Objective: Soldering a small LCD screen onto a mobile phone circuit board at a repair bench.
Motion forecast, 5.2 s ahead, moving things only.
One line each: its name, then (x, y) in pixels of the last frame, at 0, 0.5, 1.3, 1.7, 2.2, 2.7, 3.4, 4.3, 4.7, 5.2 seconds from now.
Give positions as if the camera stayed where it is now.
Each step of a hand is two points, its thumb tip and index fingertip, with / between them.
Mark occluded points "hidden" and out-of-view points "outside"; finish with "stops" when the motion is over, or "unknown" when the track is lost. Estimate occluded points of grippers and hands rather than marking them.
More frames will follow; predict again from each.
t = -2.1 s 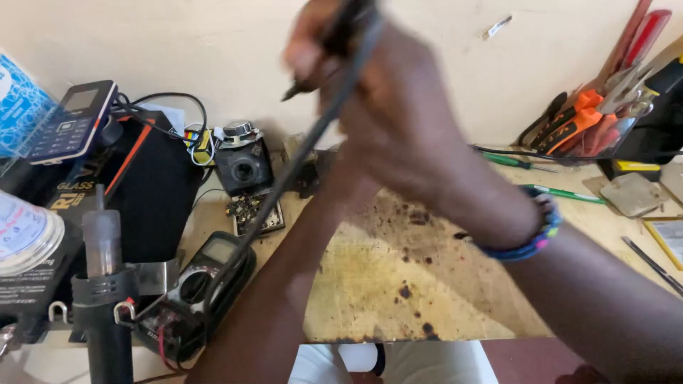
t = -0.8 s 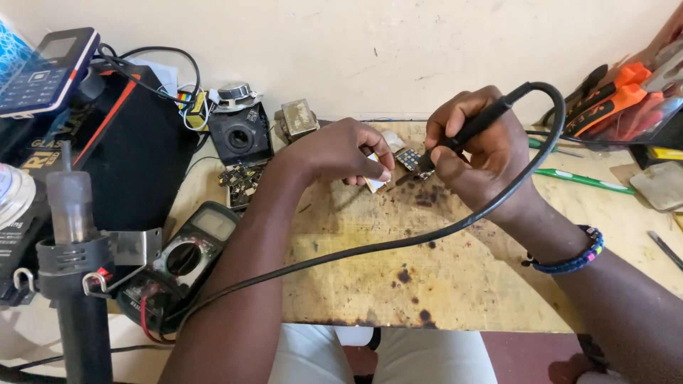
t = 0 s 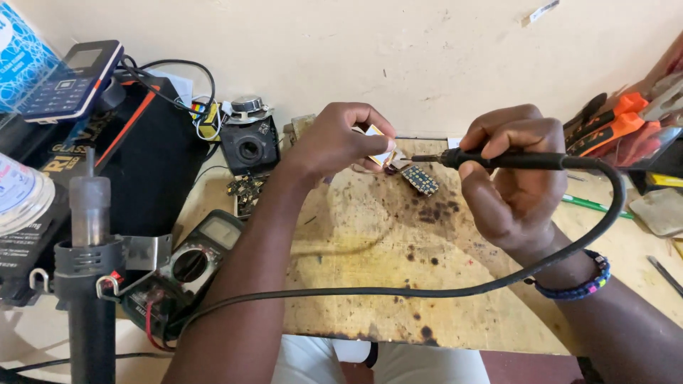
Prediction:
black soldering iron: (486, 159) (489, 163) (452, 178) (448, 180) (447, 180) (452, 180) (463, 181) (443, 183) (444, 180) (483, 164)
small white-framed LCD screen: (379, 147) (381, 147) (369, 189) (369, 189) (369, 188) (370, 188) (376, 183) (368, 188) (368, 188) (379, 163)
left hand: (394, 141)/(393, 141) (397, 141)/(398, 142) (383, 190)/(389, 192) (385, 191)/(387, 192) (384, 190)/(388, 193) (384, 191)/(388, 192) (391, 184)/(393, 187) (383, 190)/(387, 190) (383, 189)/(387, 191) (395, 158)/(397, 159)
right hand: (470, 165)/(495, 148) (473, 165)/(496, 153) (439, 184)/(451, 172) (436, 186)/(446, 173) (433, 187)/(444, 174) (438, 184)/(451, 171) (445, 182)/(457, 172) (425, 182)/(441, 172) (425, 180)/(442, 168) (470, 154)/(488, 152)

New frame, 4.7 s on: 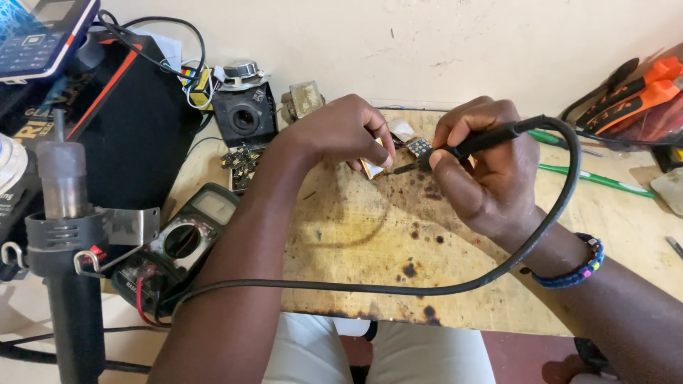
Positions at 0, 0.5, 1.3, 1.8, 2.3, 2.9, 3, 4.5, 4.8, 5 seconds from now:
black soldering iron: (459, 150) (504, 132) (512, 126) (526, 93) (248, 88) (246, 121) (241, 127) stops
small white-framed LCD screen: (372, 161) (386, 133) (410, 144) (402, 146) (457, 150) (427, 133) hidden (409, 74) (411, 95) (403, 95)
blue phone keypad circuit board: (419, 148) (419, 148) (439, 154) (434, 150) (443, 149) (451, 148) hidden (440, 125) stops
left hand: (389, 163)/(393, 164) (403, 127)/(405, 129) (438, 138)/(440, 137) (428, 144)/(429, 143) (478, 152)/(476, 150) (435, 129)/(439, 116) (429, 120)/(431, 107) (422, 82)/(416, 65) (426, 117)/(427, 82) (413, 120)/(426, 80)
right hand: (437, 151)/(457, 137) (490, 121)/(511, 117) (495, 115)/(515, 111) (513, 77)/(529, 77) (203, 94)/(211, 84) (259, 121)/(231, 98) (323, 81)/(303, 53) (431, 117)/(426, 106) (437, 108)/(425, 99) (439, 103)/(424, 100)

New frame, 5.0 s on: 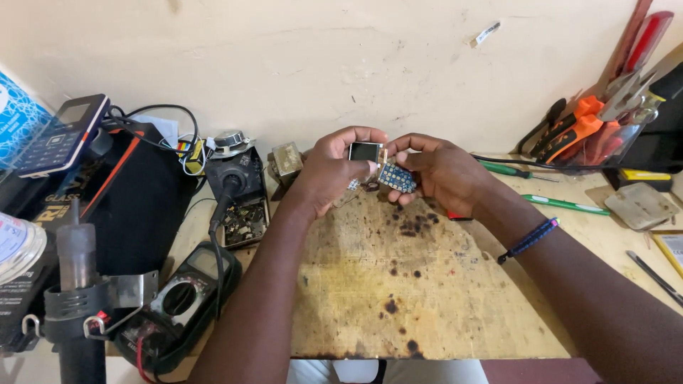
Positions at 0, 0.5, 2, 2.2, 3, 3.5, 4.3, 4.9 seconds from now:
small white-framed LCD screen: (364, 154) (368, 153) (403, 130) (412, 123) (414, 130) (407, 137) stops
left hand: (374, 174)/(383, 139) (372, 159)/(363, 120) (389, 161)/(387, 162) (389, 158)/(387, 160) (390, 176)/(391, 161) (390, 177)/(393, 161) (387, 163)/(392, 161) (390, 179)/(391, 165)
right hand: (397, 156)/(385, 154) (391, 158)/(387, 169) (405, 132)/(401, 143) (419, 126)/(418, 130) (406, 141)/(413, 131) (401, 149)/(406, 137) (399, 149)/(404, 140) (402, 150)/(404, 146)

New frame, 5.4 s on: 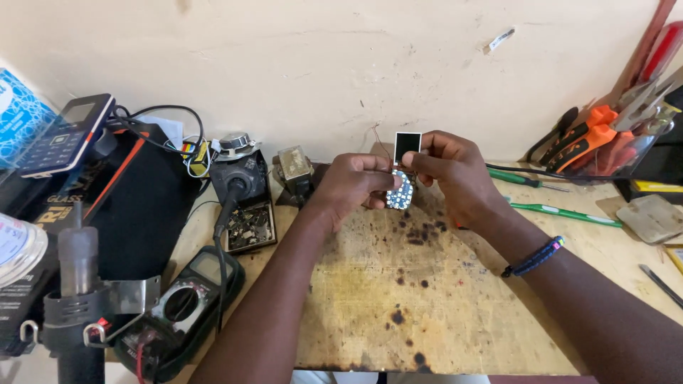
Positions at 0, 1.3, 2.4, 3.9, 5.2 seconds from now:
blue phone keypad circuit board: (399, 190) (406, 187) (398, 191) hidden (374, 176)
left hand: (400, 182)/(400, 175) (404, 177)/(403, 174) (397, 172)/(396, 177) (384, 153)/(380, 143) (371, 156)/(368, 156)
right hand: (407, 161)/(405, 155) (415, 152)/(415, 143) (407, 159)/(415, 159) (96, 164)/(31, 99) (296, 79)/(280, 60)

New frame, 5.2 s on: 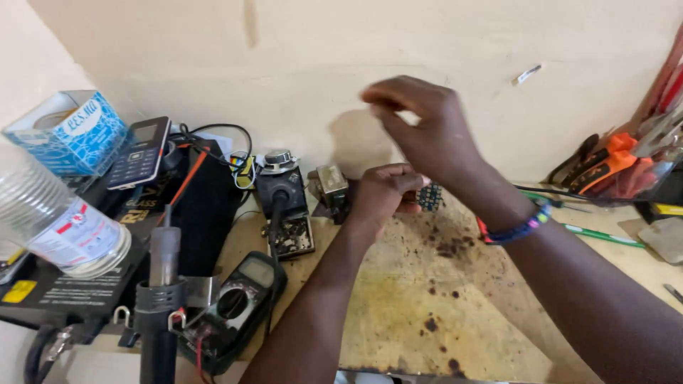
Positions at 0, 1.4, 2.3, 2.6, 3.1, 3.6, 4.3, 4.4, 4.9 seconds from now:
blue phone keypad circuit board: (429, 196) (450, 205) (447, 205) (447, 205) (447, 205) (444, 207) stops
left hand: (429, 177)/(424, 178) (446, 200)/(446, 191) (441, 200)/(441, 191) (442, 199)/(442, 190) (444, 193)/(441, 189) (448, 187)/(439, 190) (450, 186)/(437, 192) (450, 186)/(438, 193) (443, 190)/(439, 193)
right hand: (373, 110)/(363, 95) (461, 175)/(458, 171) (459, 179)/(457, 168) (457, 178)/(457, 167) (457, 178)/(457, 167) (453, 182)/(455, 167) (453, 191)/(454, 167) stops

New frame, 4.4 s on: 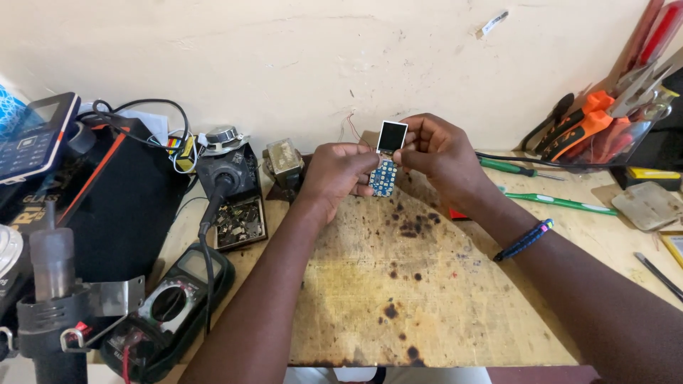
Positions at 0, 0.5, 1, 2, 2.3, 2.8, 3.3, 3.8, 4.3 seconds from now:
left hand: (388, 152)/(380, 160) (382, 156)/(379, 161) stops

